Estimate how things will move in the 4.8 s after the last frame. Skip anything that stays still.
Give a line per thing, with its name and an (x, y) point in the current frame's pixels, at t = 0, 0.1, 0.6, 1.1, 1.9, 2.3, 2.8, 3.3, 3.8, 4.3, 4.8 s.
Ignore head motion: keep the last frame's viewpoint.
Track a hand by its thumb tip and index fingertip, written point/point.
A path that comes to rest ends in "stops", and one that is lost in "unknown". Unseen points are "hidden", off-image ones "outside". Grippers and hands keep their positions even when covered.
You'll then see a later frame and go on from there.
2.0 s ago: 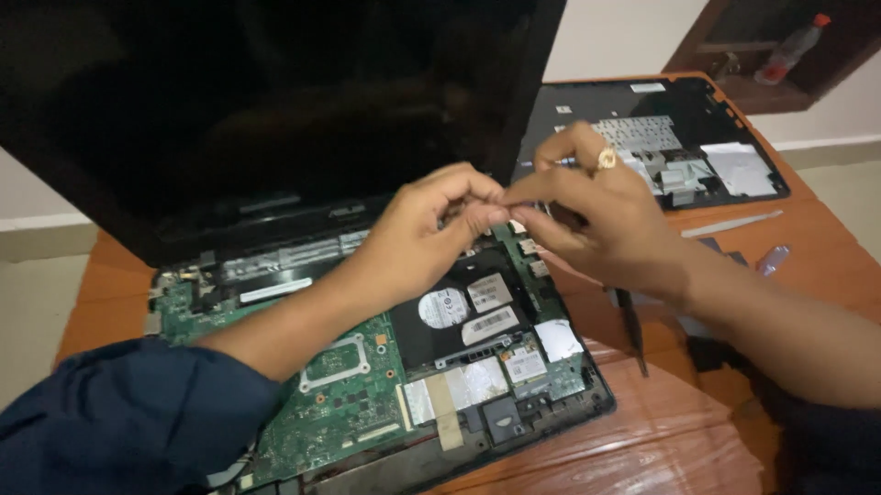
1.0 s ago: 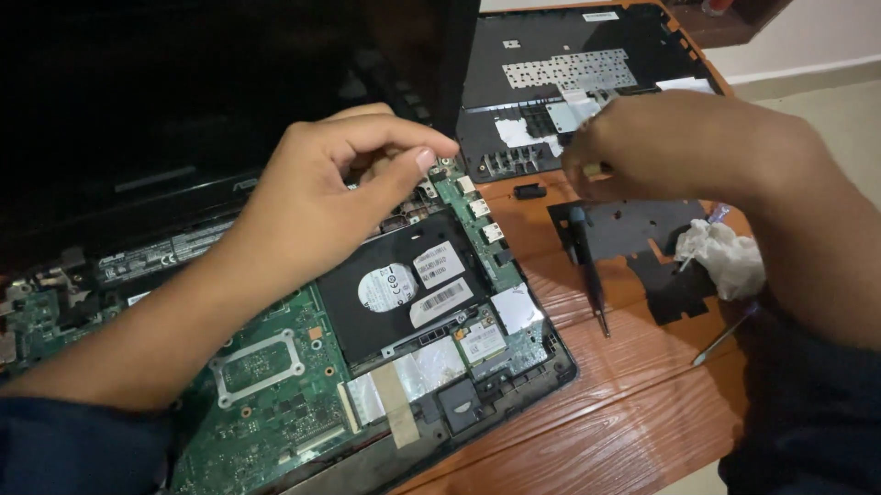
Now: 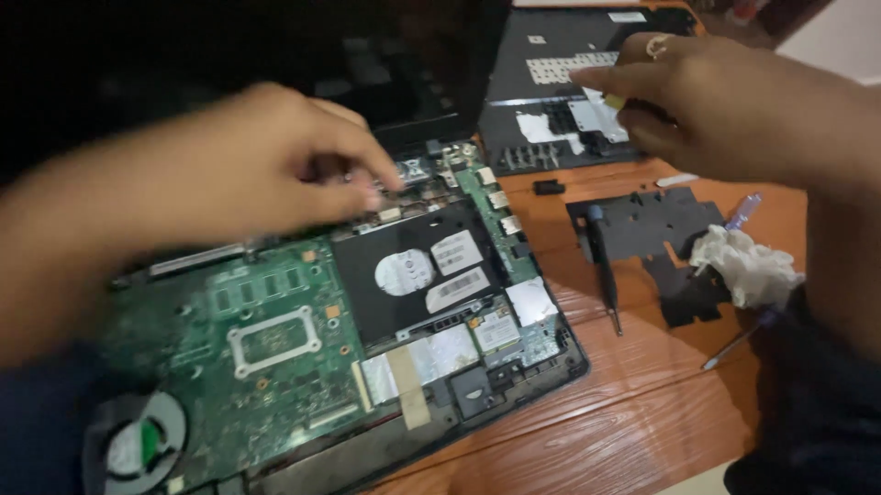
black screwdriver with yellow cap: (617, 102) (595, 106) (536, 164) (468, 278) (339, 376) (359, 367) (340, 383) (274, 418) (324, 394) (319, 377) (314, 390)
left hand: (372, 201)/(397, 202) (344, 204)/(367, 197) (358, 304)/(395, 281) (334, 320)/(391, 288) (293, 382)/(274, 341) (356, 284)/(354, 290) (367, 316)/(372, 304) (296, 399)/(323, 386) (326, 431)/(333, 393) (321, 433)/(347, 396) (302, 445)/(354, 408)
right hand: (630, 120)/(578, 79) (608, 129)/(546, 67) (529, 163)/(532, 140) (488, 275)/(459, 259) (364, 362)/(343, 326) (379, 356)/(362, 317) (364, 373)/(331, 336) (298, 398)/(223, 389) (335, 415)/(277, 332) (336, 388)/(299, 336) (329, 386)/(275, 355)

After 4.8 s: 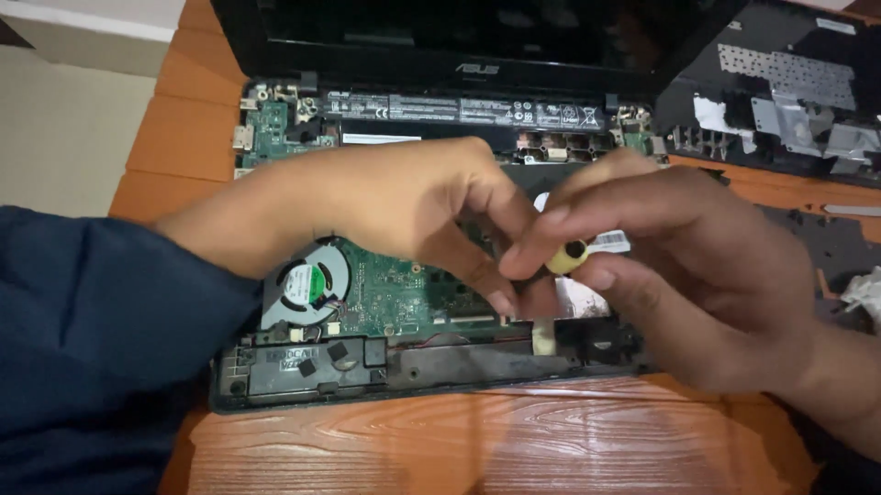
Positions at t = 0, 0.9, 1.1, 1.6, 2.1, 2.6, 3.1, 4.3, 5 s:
black screwdriver with yellow cap: (553, 267) (557, 229) (550, 237) (553, 241) (553, 234) (554, 234) (552, 232) (511, 111) (506, 85)
left hand: (514, 315)/(553, 303) (536, 307)/(517, 261) (527, 310)/(531, 272) (527, 318)/(529, 263) (525, 311)/(521, 266) (527, 315)/(509, 256) (521, 310)/(515, 271) (562, 190)/(532, 172) (574, 151)/(534, 143)
right hand: (601, 259)/(556, 215) (592, 214)/(603, 160) (590, 217)/(595, 160) (583, 228)/(611, 159) (566, 226)/(586, 162) (565, 238)/(581, 173) (578, 229)/(545, 144) (479, 318)/(494, 292) (716, 199)/(723, 189)

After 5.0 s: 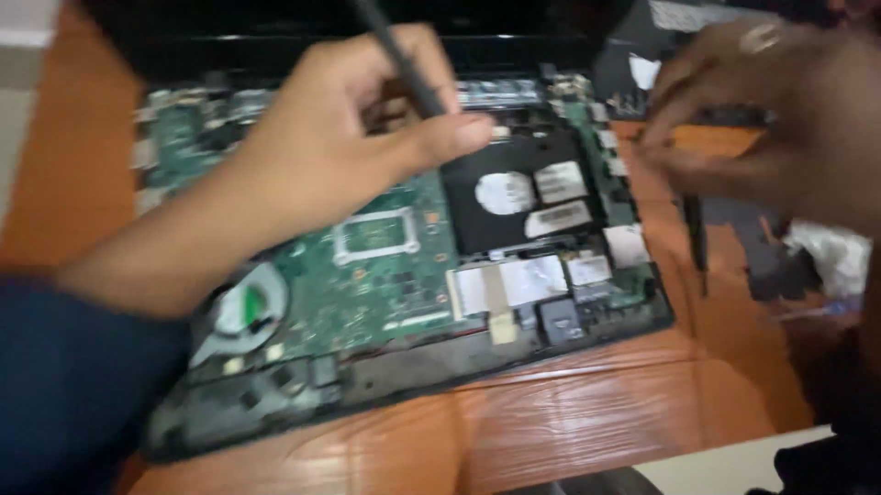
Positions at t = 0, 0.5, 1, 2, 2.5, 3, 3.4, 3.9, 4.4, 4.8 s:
black screwdriver with yellow cap: (405, 69) (437, 106) (445, 127) (529, 245) (519, 250) (533, 232) (529, 230) (501, 231) (369, 286) (353, 149)
left hand: (486, 130)/(445, 127) (500, 188)/(477, 186) (501, 211)/(478, 204) (584, 462)/(489, 422) (557, 412)/(537, 385) (556, 367)/(549, 349) (528, 373)/(543, 351) (385, 307)/(389, 313) (338, 377)/(347, 334) (265, 238)/(321, 222)
right hand: (641, 161)/(646, 150) (766, 152)/(781, 141) (770, 143)/(779, 133) (534, 163)/(513, 192) (528, 179)/(507, 191) (549, 163)/(526, 165) (552, 165)/(527, 162) (534, 187)/(513, 188) (382, 261)/(388, 231) (311, 110)/(360, 82)

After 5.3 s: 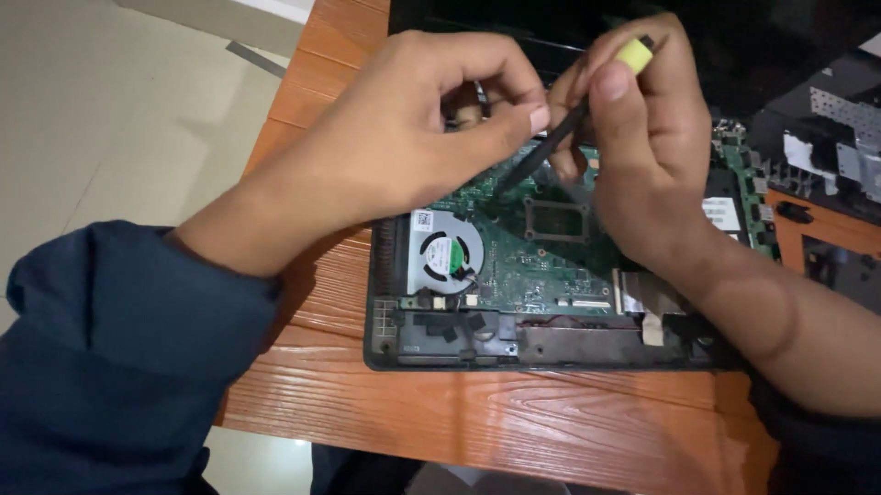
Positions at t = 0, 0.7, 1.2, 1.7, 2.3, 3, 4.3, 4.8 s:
black screwdriver with yellow cap: (557, 133) (547, 150) (528, 165) (530, 158) (530, 153) (539, 165) (532, 187) (538, 162)
left hand: (550, 114)/(536, 129) (503, 139)/(516, 122) (502, 162)/(509, 131) (505, 192)/(514, 141) (520, 203)/(526, 140) (524, 170)/(540, 158) (528, 172)/(531, 172) (520, 199)/(529, 170)
right hand: (607, 71)/(591, 80) (575, 119)/(566, 108) (557, 140)/(531, 118) (539, 145)/(518, 45) (575, 114)/(539, 79) (573, 104)/(562, 92) (632, 120)/(542, 156) (564, 141)/(546, 93)

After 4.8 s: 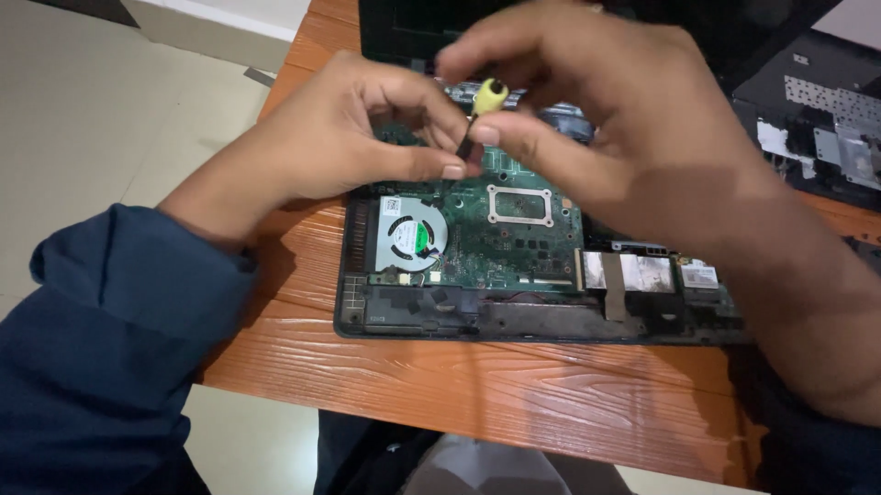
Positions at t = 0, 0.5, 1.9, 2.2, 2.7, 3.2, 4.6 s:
black screwdriver with yellow cap: (469, 140) (464, 150) (280, 268) (233, 305) (256, 285) (526, 85) (468, 144)
left hand: (463, 178)/(471, 152) (469, 203)/(449, 156) (316, 40)/(335, 50) (351, 144)/(384, 152) (299, 188)/(292, 218) (478, 161)/(468, 157) (430, 190)/(425, 151)
right hand: (480, 117)/(458, 75) (475, 110)/(463, 83) (304, 343)/(275, 308) (315, 348)/(259, 328) (324, 299)/(285, 275) (477, 123)/(489, 86) (447, 172)/(446, 161)

